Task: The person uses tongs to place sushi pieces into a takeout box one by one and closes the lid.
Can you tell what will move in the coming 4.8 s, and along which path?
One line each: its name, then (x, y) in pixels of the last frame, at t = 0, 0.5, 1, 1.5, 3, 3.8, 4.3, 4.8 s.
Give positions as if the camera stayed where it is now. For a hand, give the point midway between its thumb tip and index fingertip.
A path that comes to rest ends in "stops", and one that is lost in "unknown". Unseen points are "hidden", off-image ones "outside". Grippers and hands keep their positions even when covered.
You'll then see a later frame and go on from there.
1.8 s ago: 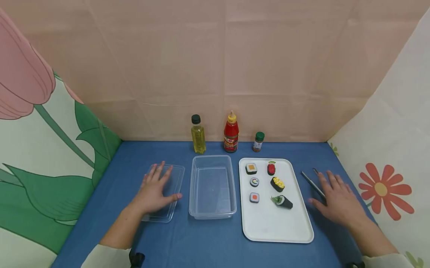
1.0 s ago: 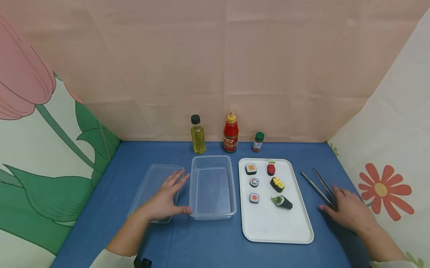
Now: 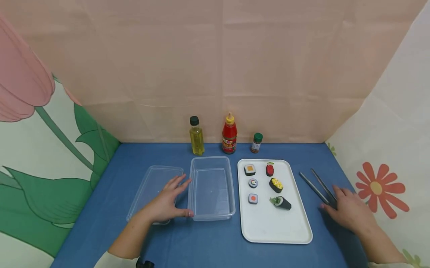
metal tongs: (321, 190) (322, 191) (322, 191) (321, 189) (301, 179) (284, 180) (277, 180) (274, 179)
right hand: (326, 198) (329, 206) (331, 212) (332, 204) (307, 190) (291, 190) (284, 188) (281, 186)

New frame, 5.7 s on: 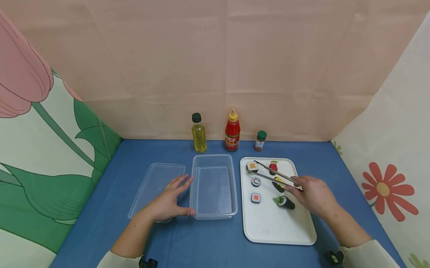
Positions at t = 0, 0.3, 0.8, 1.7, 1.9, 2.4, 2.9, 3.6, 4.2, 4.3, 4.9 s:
metal tongs: (278, 178) (278, 176) (274, 173) (259, 172) (257, 171) (250, 171) (239, 172) (231, 171) stops
square sushi with yellow-orange center: (252, 167) (251, 165) (247, 162) (230, 163) (228, 163) (221, 164) (213, 167) (207, 169) stops
right hand: (285, 185) (285, 183) (283, 181) (266, 182) (264, 179) (256, 178) (246, 177) (236, 175) stops

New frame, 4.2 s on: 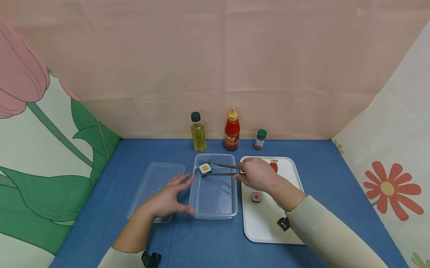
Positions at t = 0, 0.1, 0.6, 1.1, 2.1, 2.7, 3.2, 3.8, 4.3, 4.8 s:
metal tongs: (227, 170) (227, 170) (228, 170) (235, 171) (254, 177) (266, 180) (277, 184) (284, 187) stops
right hand: (232, 174) (232, 174) (233, 174) (242, 174) (263, 183) (276, 190) (288, 193) (294, 196) stops

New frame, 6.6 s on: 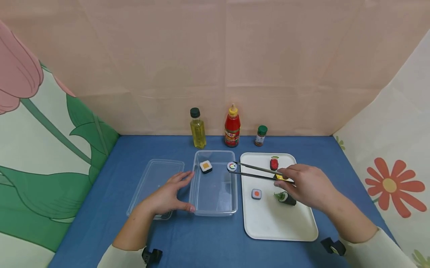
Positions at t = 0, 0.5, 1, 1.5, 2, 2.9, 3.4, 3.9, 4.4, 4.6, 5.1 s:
metal tongs: (264, 173) (252, 173) (242, 176) (233, 178) (228, 179) (228, 179) (236, 179) (246, 180) (258, 178) (262, 179) (271, 182)
small round sushi roll: (232, 167) (223, 169) (214, 172) (207, 177) (203, 180) stops
right hand: (274, 181) (262, 179) (252, 180) (242, 182) (235, 183) (236, 183) (243, 183) (255, 185) (269, 185) (273, 186) (279, 189)

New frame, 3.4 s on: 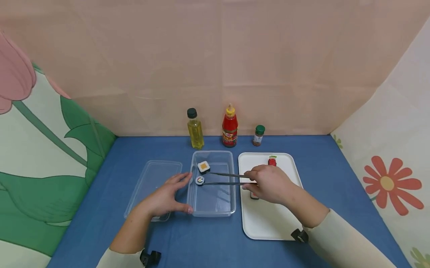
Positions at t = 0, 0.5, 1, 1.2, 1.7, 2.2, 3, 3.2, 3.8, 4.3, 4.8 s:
metal tongs: (234, 179) (244, 180) (256, 179) (260, 179) (269, 182) (278, 186) (286, 198) (286, 200) (286, 200) (287, 196) (285, 189)
square sushi with red center: (254, 196) (254, 196) (254, 196) (254, 196) (254, 196) (254, 196) (254, 196) (254, 196) (255, 194) (255, 189) (252, 183)
right hand: (242, 184) (253, 186) (267, 185) (271, 186) (277, 189) (288, 195) (298, 208) (298, 209) (298, 209) (299, 205) (296, 197)

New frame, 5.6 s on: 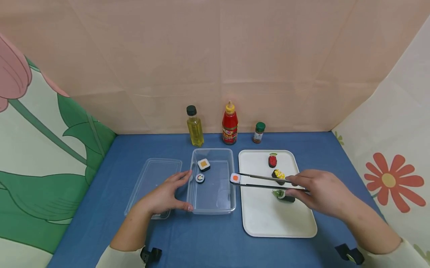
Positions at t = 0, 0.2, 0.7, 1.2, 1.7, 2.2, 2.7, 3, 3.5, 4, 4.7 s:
metal tongs: (271, 183) (266, 182) (252, 184) (237, 184) (230, 186) (225, 187) (227, 188) (232, 188) (242, 186) (252, 184) (270, 180)
square sushi with red center: (235, 179) (230, 178) (218, 182) (207, 186) (202, 189) (199, 192) stops
right hand: (281, 190) (276, 189) (261, 188) (248, 187) (239, 188) (234, 189) (237, 190) (243, 191) (254, 190) (264, 190) (282, 187)

